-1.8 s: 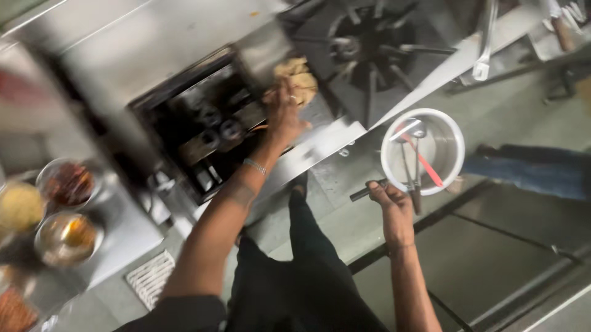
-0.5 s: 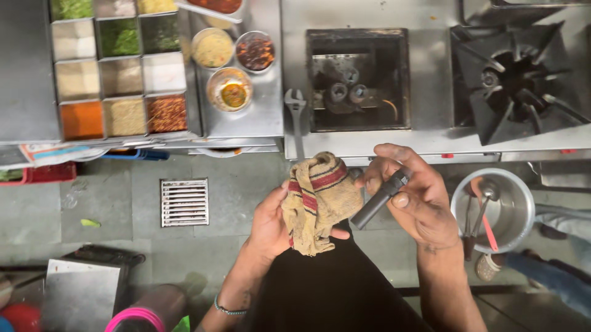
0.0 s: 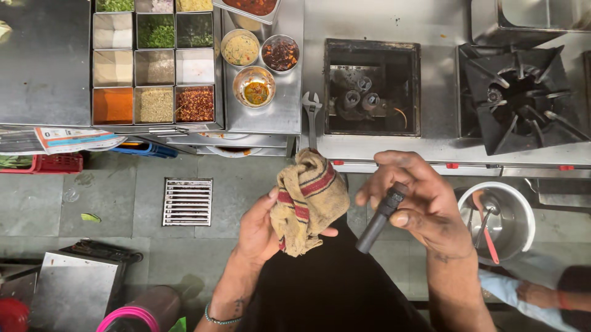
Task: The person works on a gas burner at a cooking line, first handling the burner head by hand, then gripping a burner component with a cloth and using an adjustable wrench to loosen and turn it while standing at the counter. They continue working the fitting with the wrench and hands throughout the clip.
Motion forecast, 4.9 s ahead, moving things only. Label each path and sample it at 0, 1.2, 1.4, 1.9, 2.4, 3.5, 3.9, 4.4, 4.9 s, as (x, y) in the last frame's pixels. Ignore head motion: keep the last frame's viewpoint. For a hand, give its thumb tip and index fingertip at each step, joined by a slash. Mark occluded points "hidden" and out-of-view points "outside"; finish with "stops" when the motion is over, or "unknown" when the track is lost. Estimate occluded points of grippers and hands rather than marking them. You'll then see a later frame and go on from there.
beige cloth with red stripes: (307, 200) (327, 240) (275, 222) (290, 193) (309, 169) (277, 226) (276, 236) stops
dark metal burner pipe: (380, 219) (330, 199) (264, 184) (284, 175) (318, 135) (289, 197) (299, 217) (306, 217) (305, 222)
adjustable wrench: (312, 118) (312, 118) (312, 118) (314, 125) (380, 158) (370, 234) (365, 255) (367, 258) (373, 262)
left hand: (275, 191)/(314, 175) (335, 231)/(341, 223) (274, 201)/(281, 203) (296, 193)/(295, 185) (325, 163)/(326, 151) (290, 229)/(292, 207) (293, 250)/(293, 214) (302, 249)/(301, 210) (302, 247)/(301, 209)
right hand: (396, 218)/(378, 160) (362, 193)/(353, 153) (332, 169)/(334, 159) (300, 148)/(319, 142) (388, 146)/(375, 164) (358, 222)/(351, 219) (352, 247)/(344, 234) (357, 240)/(345, 225) (362, 239)/(359, 248)

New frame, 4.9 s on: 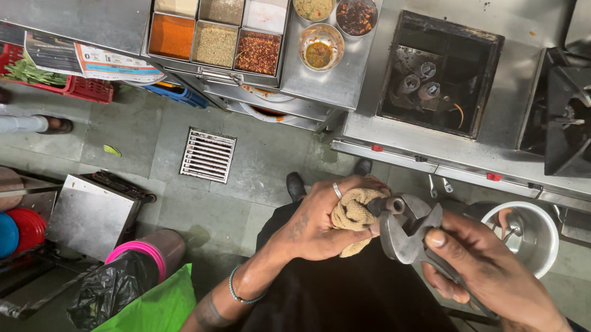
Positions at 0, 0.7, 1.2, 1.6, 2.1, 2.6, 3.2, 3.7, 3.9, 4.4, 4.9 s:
beige cloth with red stripes: (355, 214) (350, 215) (349, 214) (347, 211) (351, 206) (350, 214) (353, 220) (354, 193) (352, 182) (344, 196) (347, 234)
dark metal burner pipe: (386, 206) (383, 206) (382, 206) (380, 203) (372, 210) (374, 209) (380, 217) (381, 191) (380, 177) (370, 176) (374, 197)
adjustable wrench: (439, 262) (429, 260) (427, 259) (426, 255) (422, 250) (421, 252) (426, 269) (411, 257) (406, 253) (413, 242) (429, 237)
left hand: (378, 231)/(383, 190) (367, 233)/(377, 188) (366, 233)/(377, 191) (364, 228)/(374, 188) (366, 229)/(366, 194) (372, 237)/(383, 208) (379, 227)/(371, 207) (389, 183)/(367, 182) (386, 165)/(366, 172) (370, 199)/(366, 198) (382, 235)/(374, 238)
right hand: (430, 235)/(418, 243) (432, 237)/(414, 238) (425, 241)/(407, 236) (422, 234)/(403, 234) (418, 233)/(397, 235) (421, 242)/(408, 243) (426, 250)/(416, 264) (410, 238)/(397, 258) (402, 230)/(385, 250) (398, 272)/(397, 245) (411, 266)/(412, 239)

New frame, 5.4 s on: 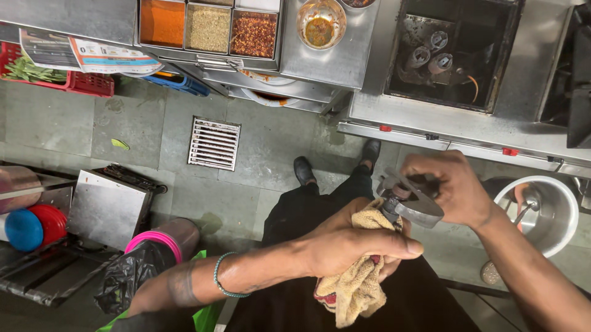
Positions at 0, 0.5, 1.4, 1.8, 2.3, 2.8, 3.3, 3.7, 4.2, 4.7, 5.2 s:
beige cloth with red stripes: (358, 272) (383, 307) (371, 269) (345, 263) (362, 327) outside outside outside outside outside outside
dark metal burner pipe: (392, 205) (430, 242) (404, 200) (374, 190) (424, 249) outside outside outside outside outside outside
adjustable wrench: (416, 196) (392, 196) (314, 217) (334, 181) (423, 184) (501, 225) (563, 299) outside outside outside outside
left hand: (414, 251)/(394, 261) (454, 297)/(416, 314) (425, 243)/(411, 255) (391, 237)/(382, 247) (435, 321)/(394, 323) outside outside outside outside outside outside
right hand: (405, 201)/(412, 187) (333, 188)/(347, 176) (314, 222)/(311, 224) (355, 218)/(344, 195) (421, 239)/(415, 204) (505, 217)/(477, 224) (567, 327)/(526, 296) outside outside outside outside

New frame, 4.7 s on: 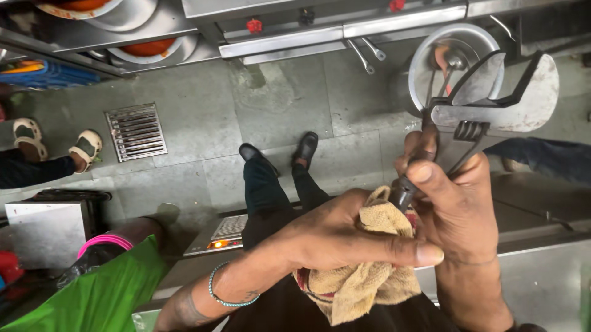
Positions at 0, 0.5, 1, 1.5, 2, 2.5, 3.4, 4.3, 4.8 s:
beige cloth with red stripes: (365, 272) outside outside (335, 301) (320, 318) outside outside outside (326, 314)
dark metal burner pipe: (404, 192) (382, 258) (374, 271) (357, 256) (348, 257) (355, 284) (345, 266) (354, 297) (354, 297)
adjustable wrench: (457, 152) (433, 239) (420, 254) (404, 251) (392, 264) (388, 279) (382, 252) (406, 301) (405, 303)
left hand: (428, 258)/(406, 250) (403, 321)/(383, 305) (403, 326)/(384, 319) (370, 288)/(355, 295) (356, 295)/(339, 301) (365, 322)/(349, 317) (363, 310)/(352, 310) outside/(336, 331) (354, 326)/(331, 321)
right hand: (411, 169)/(422, 161) (383, 255)/(396, 234) (375, 265)/(383, 242) (436, 232)/(376, 237) (413, 286)/(377, 258) (405, 302)/(381, 255) (383, 261)/(393, 251) (404, 286)/(373, 272) (404, 292)/(370, 270)

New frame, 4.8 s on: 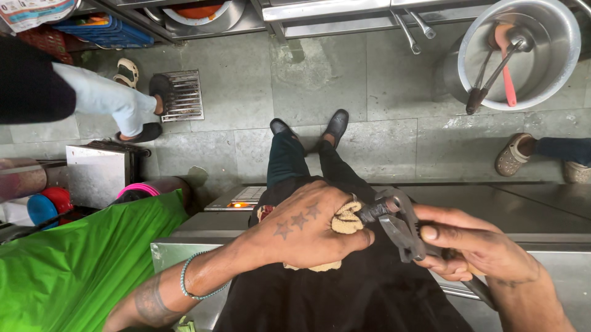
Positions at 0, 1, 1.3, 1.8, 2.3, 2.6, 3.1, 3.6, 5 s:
adjustable wrench: (428, 245) (427, 248) (428, 251) (427, 252) (426, 252) (429, 251) (425, 251) (424, 251) (410, 227)
right hand: (429, 230)/(393, 213) (423, 230)/(394, 224) (430, 231)/(397, 216) (429, 234)/(398, 218) (433, 237)/(400, 213) (429, 230)/(397, 220) (432, 236)/(406, 218) (431, 234)/(402, 231) (389, 249)/(390, 220)

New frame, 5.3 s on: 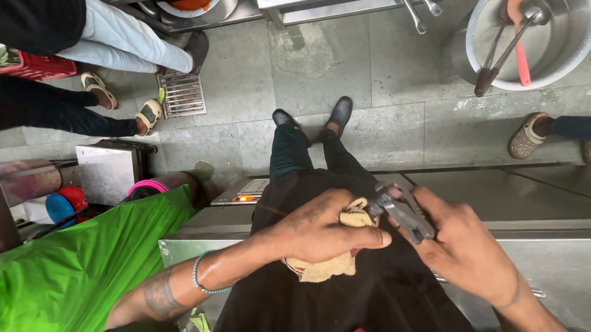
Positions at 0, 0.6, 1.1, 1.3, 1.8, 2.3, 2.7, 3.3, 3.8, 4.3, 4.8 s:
beige cloth with red stripes: (336, 249) (352, 215) (360, 215) (361, 214) (346, 251) (349, 257) (364, 224) (354, 230) (356, 242) (357, 245) (353, 249)
dark metal burner pipe: (378, 205) (381, 194) (388, 199) (388, 198) (386, 203) (386, 207) (389, 201) (379, 216) (383, 231) (384, 235) (382, 227)
adjustable wrench: (413, 219) (414, 211) (423, 215) (422, 214) (421, 217) (423, 227) (422, 215) (416, 231) (416, 251) (413, 253) (409, 241)
left hand: (385, 240)/(362, 242) (394, 217)/(375, 223) (394, 221)/(377, 221) (394, 222)/(376, 222) (400, 231)/(377, 234) (404, 241)/(385, 247) (404, 224)/(390, 214) (387, 234)/(374, 237) (388, 251)/(376, 251) (390, 257)/(383, 258) (388, 257)/(380, 263)
right hand: (415, 236)/(405, 213) (422, 234)/(416, 198) (432, 235)/(427, 203) (435, 235)/(428, 205) (413, 236)/(417, 212) (416, 252)/(404, 207) (417, 246)/(412, 201) (436, 236)/(413, 215) (418, 239)/(399, 242) (418, 245)/(394, 245) (421, 238)/(395, 226)

